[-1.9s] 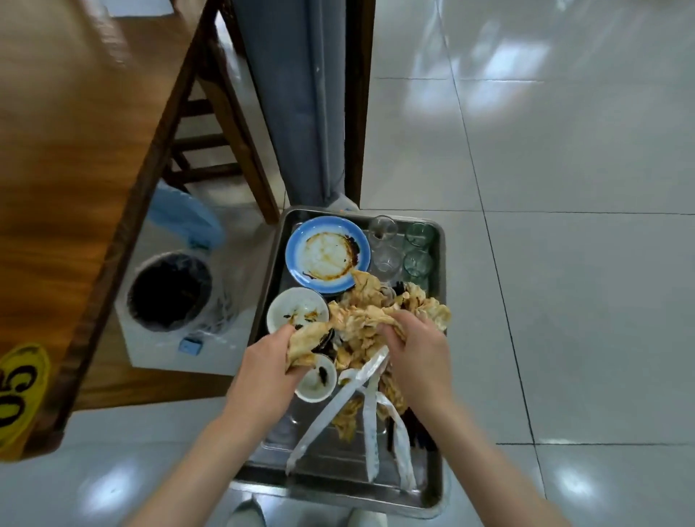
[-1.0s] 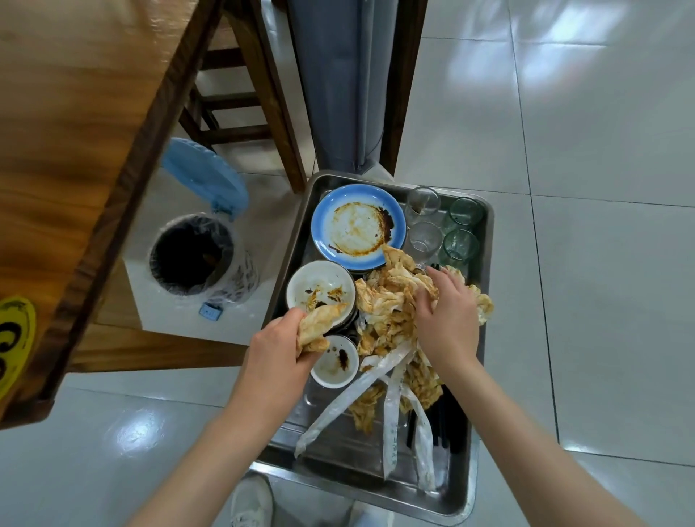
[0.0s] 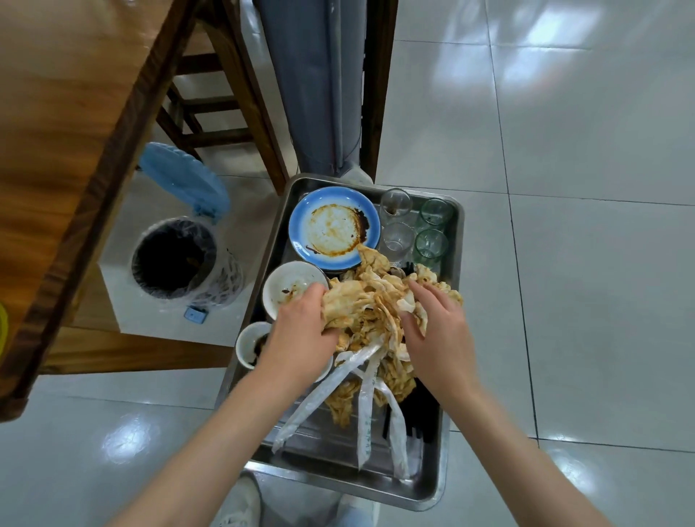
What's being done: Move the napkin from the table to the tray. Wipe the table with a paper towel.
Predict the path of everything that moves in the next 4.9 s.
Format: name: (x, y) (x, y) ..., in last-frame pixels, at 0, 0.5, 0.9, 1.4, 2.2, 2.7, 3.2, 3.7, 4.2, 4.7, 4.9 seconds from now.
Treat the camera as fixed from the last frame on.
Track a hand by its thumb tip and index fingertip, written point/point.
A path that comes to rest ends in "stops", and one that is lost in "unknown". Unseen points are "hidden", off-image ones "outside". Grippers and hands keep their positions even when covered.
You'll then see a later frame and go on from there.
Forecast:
crumpled stained napkin: (343, 303) (379, 290) (385, 289) (373, 305) (373, 305) (373, 305) (373, 305) (373, 305) hidden hidden hidden
left hand: (340, 319)/(335, 300) (367, 311)/(360, 276) (379, 314)/(373, 267) (363, 330)/(367, 293) (318, 353)/(316, 293) outside unknown
right hand: (403, 309)/(410, 276) (423, 336)/(440, 291) (418, 338)/(435, 294) (418, 340)/(433, 295) (368, 363)/(390, 301) outside/(18, 289) unknown

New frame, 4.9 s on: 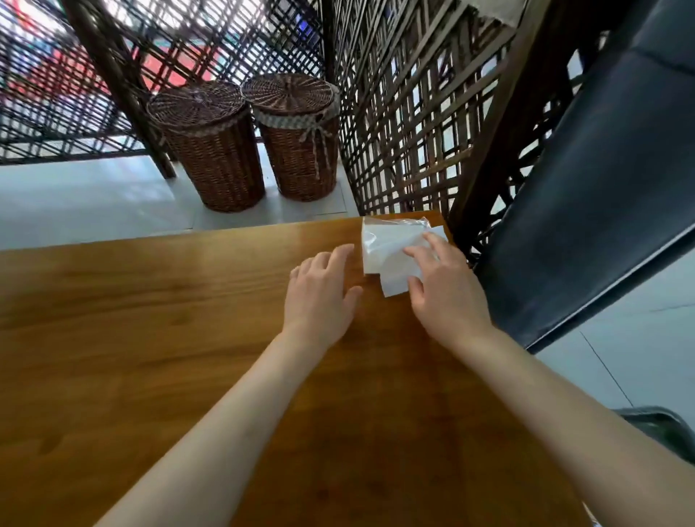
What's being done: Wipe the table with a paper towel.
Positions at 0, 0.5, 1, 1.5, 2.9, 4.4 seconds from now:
white paper towel: (402, 269) (400, 269) (394, 273) (399, 278) (365, 409) (336, 457)
left hand: (359, 280)/(349, 236) (371, 267)/(370, 223) (371, 260)/(370, 236) (361, 260)/(364, 243) (320, 497)/(280, 405) outside/(233, 490)
right hand: (412, 275)/(406, 244) (421, 253)/(415, 236) (407, 255)/(411, 252) (416, 255)/(415, 253) (368, 459)/(381, 459) (345, 472)/(346, 475)

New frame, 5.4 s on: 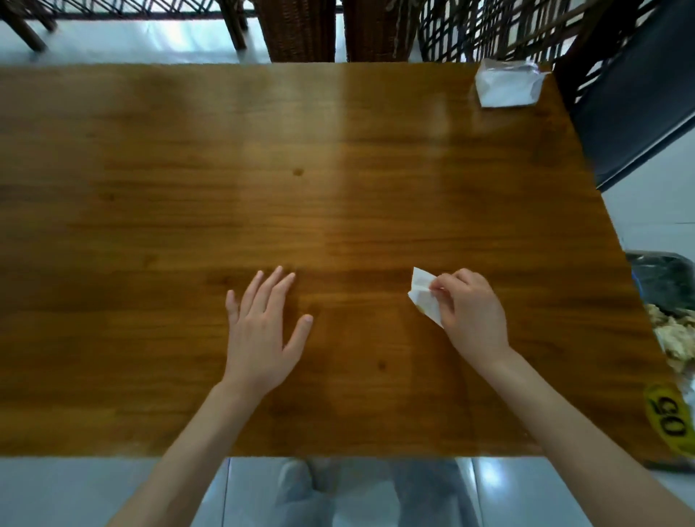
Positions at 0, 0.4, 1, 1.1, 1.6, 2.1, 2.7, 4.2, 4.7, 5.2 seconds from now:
white paper towel: (426, 294) (365, 346) (374, 334) (379, 331) (287, 332) (173, 334) (203, 313) (128, 259) (134, 266) (121, 270)
left hand: (311, 307)/(293, 270) (264, 345)/(244, 301) (264, 343)/(243, 300) (265, 342)/(245, 299) (136, 341)/(112, 306) (107, 317)/(93, 278) (109, 320)/(90, 274) (99, 255)/(77, 218) (104, 258)/(82, 221) (101, 257)/(82, 221)
right hand: (436, 292)/(436, 290) (373, 341)/(372, 346) (376, 352)/(377, 353) (383, 343)/(384, 346) (291, 341)/(294, 343) (179, 340)/(182, 342) (216, 334)/(207, 329) (128, 260)/(131, 266) (133, 274)/(137, 274) (120, 273)/(124, 271)

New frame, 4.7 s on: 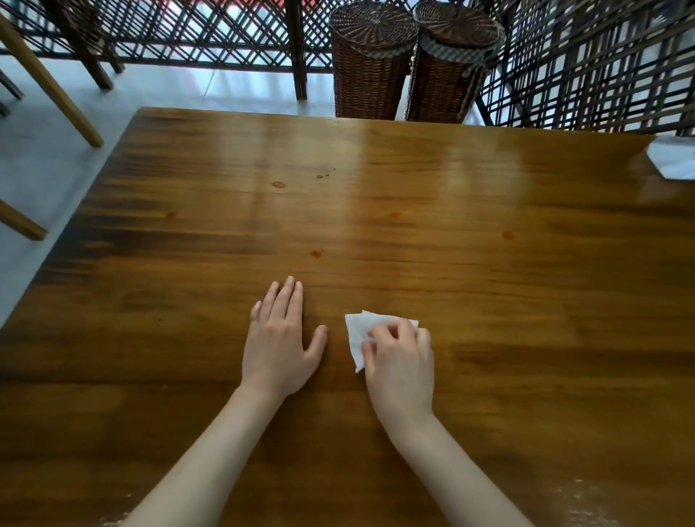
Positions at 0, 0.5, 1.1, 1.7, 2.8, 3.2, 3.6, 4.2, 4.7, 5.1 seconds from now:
white paper towel: (367, 334) (358, 338) (348, 405) (365, 363) (335, 236) (315, 197) (259, 194) (264, 194) (266, 192) (302, 179)
left hand: (325, 322)/(297, 278) (321, 320)/(297, 279) (317, 319)/(297, 280) (317, 316)/(296, 277) (282, 253)/(263, 214) stops
right hand: (368, 343)/(370, 343) (361, 342)/(357, 339) (357, 413)/(352, 414) (358, 376)/(362, 377) (344, 246)/(337, 244) (323, 198)/(314, 195) (271, 191)/(255, 190) (276, 194)/(259, 197) (274, 191)/(259, 188) (313, 176)/(302, 176)

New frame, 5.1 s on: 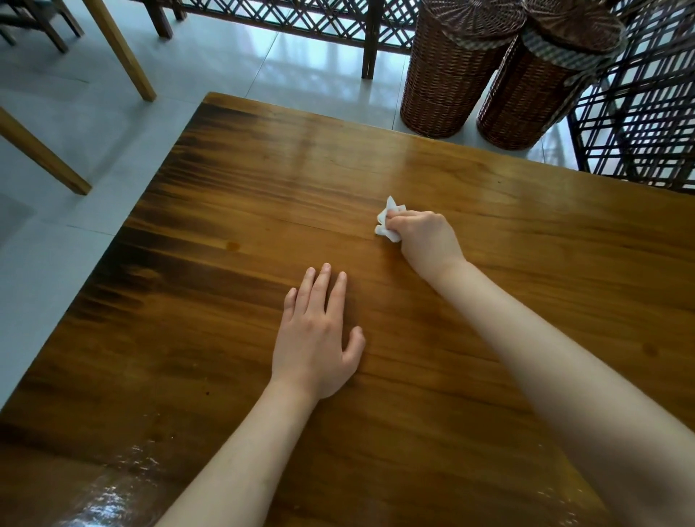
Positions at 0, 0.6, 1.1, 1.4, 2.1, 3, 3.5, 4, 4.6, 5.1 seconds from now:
white paper towel: (389, 219) (425, 217) (240, 238) (230, 243) (235, 257) (231, 264) (287, 165) (269, 152) (253, 203) (206, 294)
left hand: (361, 320)/(343, 269) (355, 319)/(342, 266) (206, 298)/(183, 251) (204, 268)/(187, 228) (197, 269)/(187, 228) (203, 269)/(187, 228) (223, 212)/(218, 175) (227, 213)/(223, 177) (181, 247)/(182, 207) (135, 432)/(128, 372)
right hand: (405, 220)/(389, 214) (431, 217)/(429, 225) (253, 240)/(241, 232) (233, 236)/(224, 229) (250, 251)/(229, 249) (239, 266)/(231, 255) (299, 166)/(290, 155) (281, 152)/(274, 150) (266, 204)/(256, 200) (216, 294)/(206, 280)

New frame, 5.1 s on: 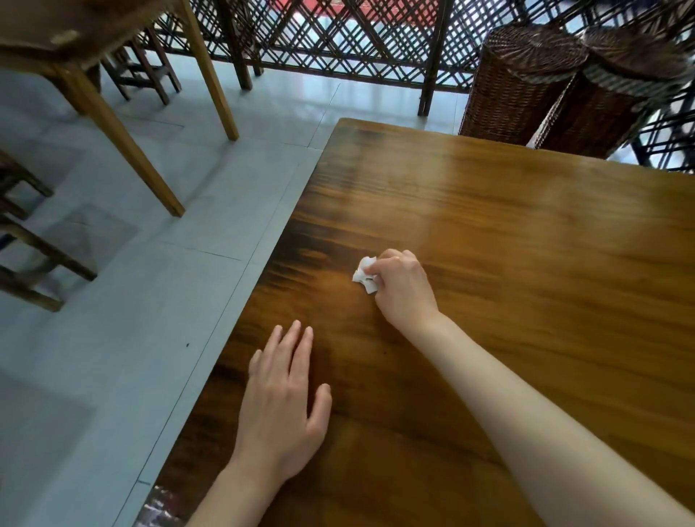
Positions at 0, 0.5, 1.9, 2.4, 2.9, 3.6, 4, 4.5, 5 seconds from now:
white paper towel: (366, 275) (348, 364) (425, 354) (449, 424) (529, 457) (527, 459) (523, 458) (594, 419) (674, 301)
left hand: (333, 381)/(314, 334) (320, 415)/(298, 355) (317, 410)/(296, 351) (304, 407)/(296, 362) (421, 442)/(395, 380) (420, 444)/(395, 384) (421, 444)/(394, 385) (483, 402)/(458, 346) (636, 316)/(608, 264)
right hand: (377, 275)/(365, 264) (359, 367)/(342, 351) (446, 366)/(429, 339) (464, 437)/(449, 408) (560, 478)/(531, 444) (525, 472)/(524, 479) (521, 462)/(530, 446) (604, 432)/(595, 409) (692, 296)/(684, 298)

